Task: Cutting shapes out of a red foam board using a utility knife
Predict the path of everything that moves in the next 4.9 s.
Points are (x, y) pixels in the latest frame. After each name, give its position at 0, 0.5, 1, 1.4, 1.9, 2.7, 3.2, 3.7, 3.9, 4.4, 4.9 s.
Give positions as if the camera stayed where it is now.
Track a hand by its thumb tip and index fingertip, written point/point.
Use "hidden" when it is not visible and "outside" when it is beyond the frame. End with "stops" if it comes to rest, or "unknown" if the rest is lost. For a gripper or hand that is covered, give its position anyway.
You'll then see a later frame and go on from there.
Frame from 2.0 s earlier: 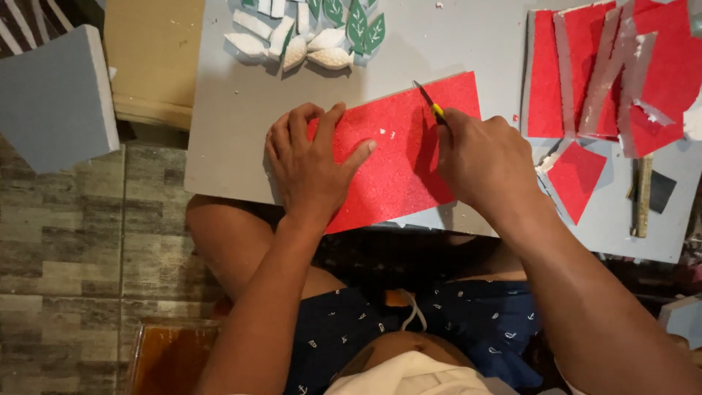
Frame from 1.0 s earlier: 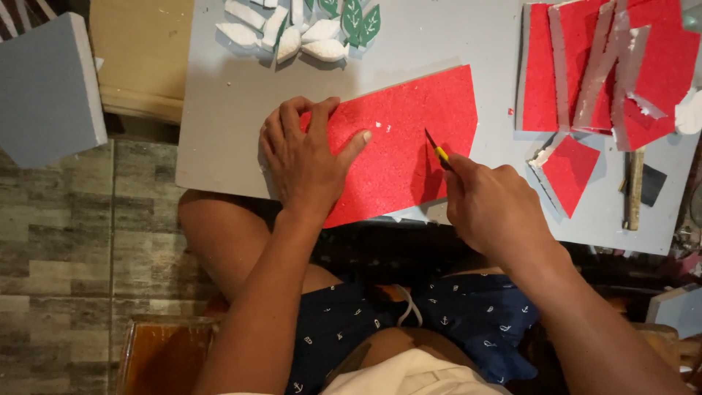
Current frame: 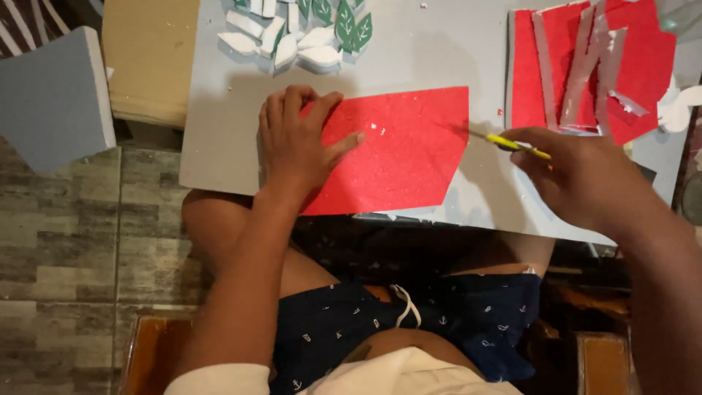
yellow utility knife: (500, 140) (479, 145) (467, 146) (464, 148) (476, 161) (474, 156) (466, 154) (478, 162) (489, 166) (547, 113) (529, 108)
large red foam board: (378, 153) (379, 153) (377, 155) (377, 155) (377, 155) (377, 155) (377, 155) (377, 155) (377, 155) (383, 157) (393, 169)
left hand: (357, 134)/(335, 100) (361, 136)/(339, 97) (358, 137)/(337, 97) (359, 137)/(336, 98) (359, 136)/(335, 99) (358, 137)/(336, 99) (357, 137)/(335, 99) (357, 137)/(336, 101) (358, 138)/(335, 100) (362, 136)/(337, 99) (378, 135)/(345, 99)
right hand: (524, 162)/(510, 137) (492, 160)/(488, 141) (480, 159)/(478, 141) (481, 161)/(481, 146) (498, 174)/(489, 158) (489, 171)/(486, 154) (480, 166)/(478, 149) (498, 176)/(495, 160) (508, 184)/(505, 163) (527, 135)/(528, 147) (492, 121)/(508, 127)

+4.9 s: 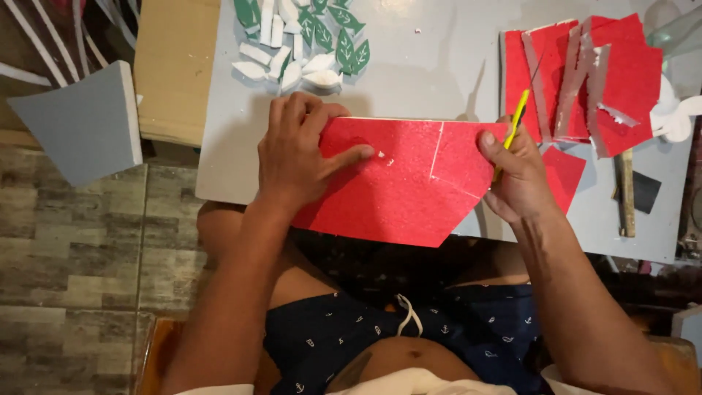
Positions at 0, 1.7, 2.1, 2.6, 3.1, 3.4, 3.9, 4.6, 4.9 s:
yellow utility knife: (514, 121) hidden (486, 146) (472, 157) (452, 145) (449, 144) (444, 155) (448, 176) (452, 177)
large red foam board: (389, 180) (406, 162) stops
red foam offcut, squarish: (469, 154) (638, 79) stops
left hand: (371, 149)/(342, 117) (374, 132)/(354, 125) (377, 138)/(354, 128) stops
right hand: (480, 134)/(496, 139) (640, 130)/(632, 126) (490, 172)/(493, 148) (479, 180)/(478, 158) (456, 168)/(453, 151) (452, 161)/(452, 155) (449, 172)/(452, 181) (458, 195)/(464, 196) (470, 195)/(463, 180)

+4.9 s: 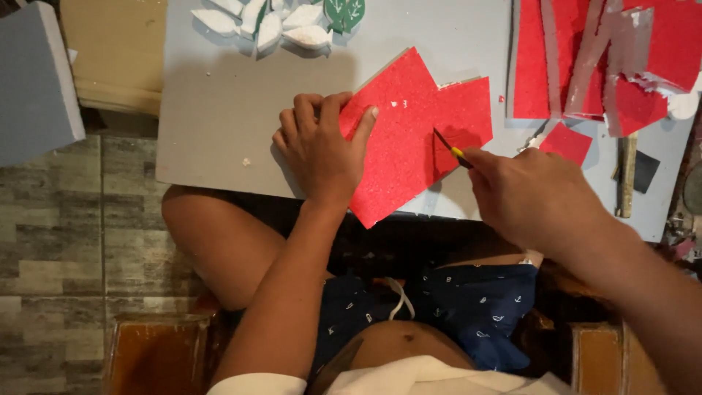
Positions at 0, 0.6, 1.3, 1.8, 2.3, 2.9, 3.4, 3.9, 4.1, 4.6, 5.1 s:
yellow utility knife: (458, 155) (466, 156) (493, 183) (488, 116) (456, 112) (449, 136) (453, 153) (462, 160) (463, 160) (497, 183) (574, 191)
right hand: (478, 176)/(469, 158) (495, 182)/(476, 152) (525, 222)/(503, 179) (505, 139)/(495, 115) (468, 137)/(460, 122) (457, 159)/(460, 171) (470, 170)/(469, 179) (496, 186)/(469, 154) (520, 193)/(473, 153) (541, 219)/(512, 179) (581, 200)/(554, 216)

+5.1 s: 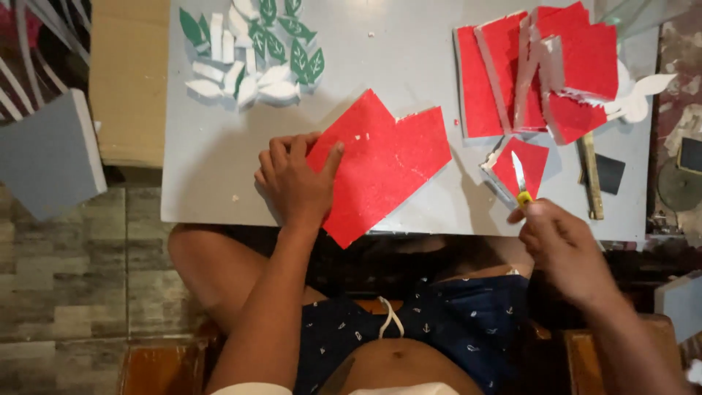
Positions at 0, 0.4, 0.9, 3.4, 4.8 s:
yellow utility knife: (524, 199) (505, 197) (506, 200) hidden (372, 127)
left hand: (338, 147)/(316, 139) (337, 147)/(317, 139) (338, 147)/(317, 140) (333, 152)/(344, 126) (338, 140)/(332, 136)
right hand: (531, 206)/(513, 223) (509, 199)/(511, 235) (515, 208)/(509, 232) unknown

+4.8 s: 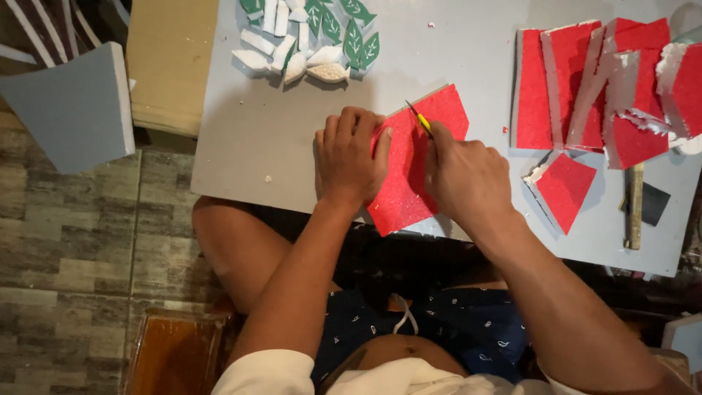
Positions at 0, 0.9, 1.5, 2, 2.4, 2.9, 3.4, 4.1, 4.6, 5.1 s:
yellow utility knife: (423, 123) (439, 160) (469, 144) (462, 156) (457, 157) (470, 168) (535, 189) (549, 156) hidden hidden
large red foam board: (412, 162) (410, 161) (412, 162) (407, 163) (407, 164) (407, 164) (407, 164) (416, 204) (422, 179) (429, 160)
red foam offcut, five-sided: hidden hidden hidden hidden hidden hidden hidden (476, 171) outside outside
left hand: (385, 131)/(379, 127) (388, 128)/(375, 127) (390, 125)/(383, 118) (394, 123)/(389, 115) (393, 123)/(388, 117) (391, 123)/(383, 120) (395, 125)/(388, 114) (424, 163)/(405, 148) (388, 138)/(378, 136) (376, 141)/(382, 146)
right hand: (433, 152)/(435, 134) (445, 184)/(455, 184) (490, 171)/(485, 150) (486, 171)/(475, 150) (481, 175)/(471, 154) (495, 194)/(488, 170) (551, 217)/(551, 190) (501, 165)/(522, 178) outside unknown

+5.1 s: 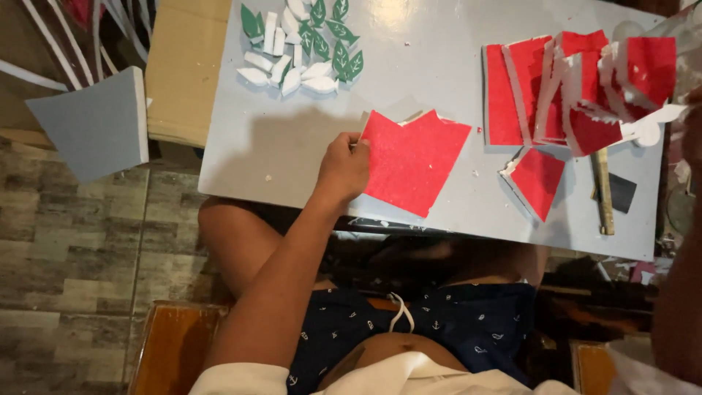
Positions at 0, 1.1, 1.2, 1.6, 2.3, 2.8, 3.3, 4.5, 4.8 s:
yellow utility knife: hidden (417, 131) (416, 130) (413, 132) (438, 174) (457, 203) (465, 221) (507, 156) (520, 162)
large red foam board: (412, 160) (408, 153) (406, 152) (410, 154) (410, 154) (410, 154) (410, 154) (418, 171) (400, 189)
left hand: (362, 138)/(368, 145) (367, 150)/(369, 129) (375, 150)/(371, 130) (384, 152)/(368, 132) (385, 153)/(369, 136) (382, 152)/(370, 135) (384, 154)/(371, 136) (402, 163)/(378, 126) (399, 170)/(392, 136)

